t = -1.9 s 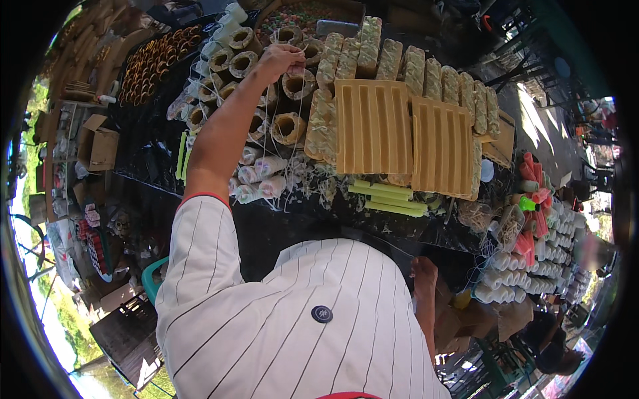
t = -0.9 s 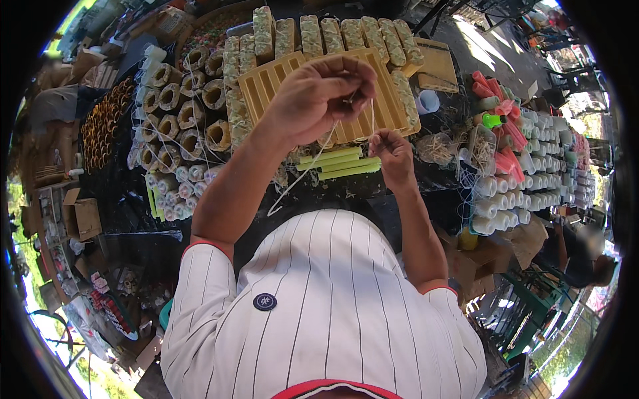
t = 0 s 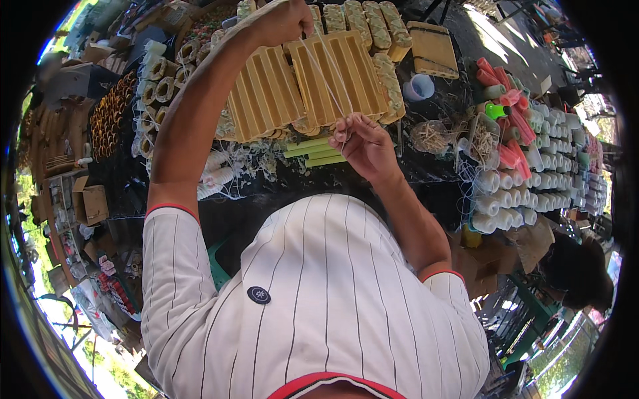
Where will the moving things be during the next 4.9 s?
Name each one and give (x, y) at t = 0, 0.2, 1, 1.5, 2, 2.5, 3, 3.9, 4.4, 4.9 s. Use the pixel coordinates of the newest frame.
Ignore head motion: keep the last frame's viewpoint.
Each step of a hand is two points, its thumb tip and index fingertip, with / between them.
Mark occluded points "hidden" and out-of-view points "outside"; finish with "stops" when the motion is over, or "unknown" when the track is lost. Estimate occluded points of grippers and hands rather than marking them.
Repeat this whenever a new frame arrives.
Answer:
white wick string: (327, 82) (344, 84) (341, 92) (340, 112) (342, 115) (339, 116) (356, 137) (361, 82) stops
left hand: (303, 28)/(301, 35) (319, 29)/(325, 33) (311, 108)/(320, 104) (305, 135)/(314, 126) (297, 142)/(307, 134) (309, 146)/(320, 137) (314, 140)/(328, 132) (334, 33)/(339, 32) (332, 30)/(343, 30) (328, 30)/(340, 30)
right hand: (361, 117)/(353, 125) (374, 123)/(371, 130) (352, 108)/(377, 78) (347, 108)/(364, 78) (370, 95)/(365, 82) (393, 121)/(384, 94) (359, 97)/(364, 77) (372, 125)/(364, 127) (375, 129)/(369, 131) (369, 131)/(371, 132)

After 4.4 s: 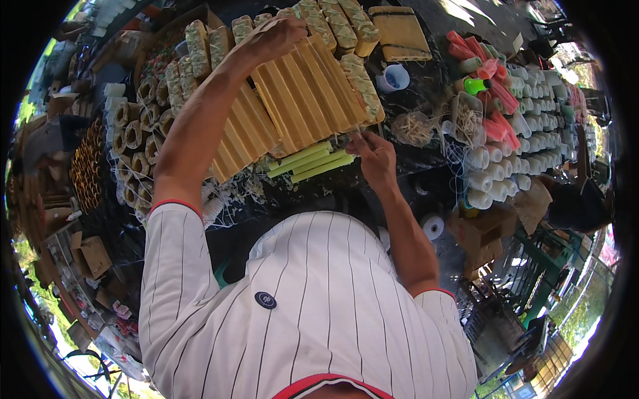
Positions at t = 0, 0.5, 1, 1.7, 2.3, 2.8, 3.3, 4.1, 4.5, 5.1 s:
white wick string: (332, 88) (328, 87) (324, 85) (329, 82) (273, 88) stops
white wick string: hidden hidden hidden hidden hidden hidden (186, 185) (194, 197) (207, 216) (314, 179)
left hand: (291, 35)/(303, 33) (287, 36)/(300, 34) (295, 42)/(283, 38) (293, 43)/(286, 36) (306, 62)/(293, 42) (311, 61)/(298, 41) (196, 195)/(192, 190) (207, 224)/(206, 221) (183, 235)/(180, 232) (300, 173)/(312, 170)
right hand: (356, 134)/(350, 136) (350, 139)/(352, 138) (339, 143)/(345, 141) (343, 146)/(349, 141) (349, 132)/(349, 124) (345, 178)/(344, 170) (291, 209)/(291, 197) (227, 213)/(211, 199) (220, 217)/(232, 219) (324, 183)/(319, 192)

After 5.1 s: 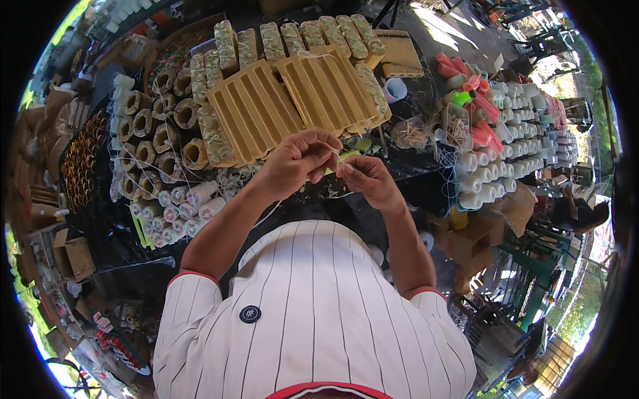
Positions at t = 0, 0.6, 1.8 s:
tan grooved candle mold: (327, 92) (327, 92) (356, 167)
white wick string: (324, 57) (324, 57) (352, 144)
white wick string: (337, 160) (321, 137) (370, 223)
left hand: (329, 150)/(340, 147) (292, 116)/(304, 116) (336, 200)/(338, 197)
right hand: (345, 166)/(338, 176) (332, 157)/(328, 167) (401, 187)/(402, 187)

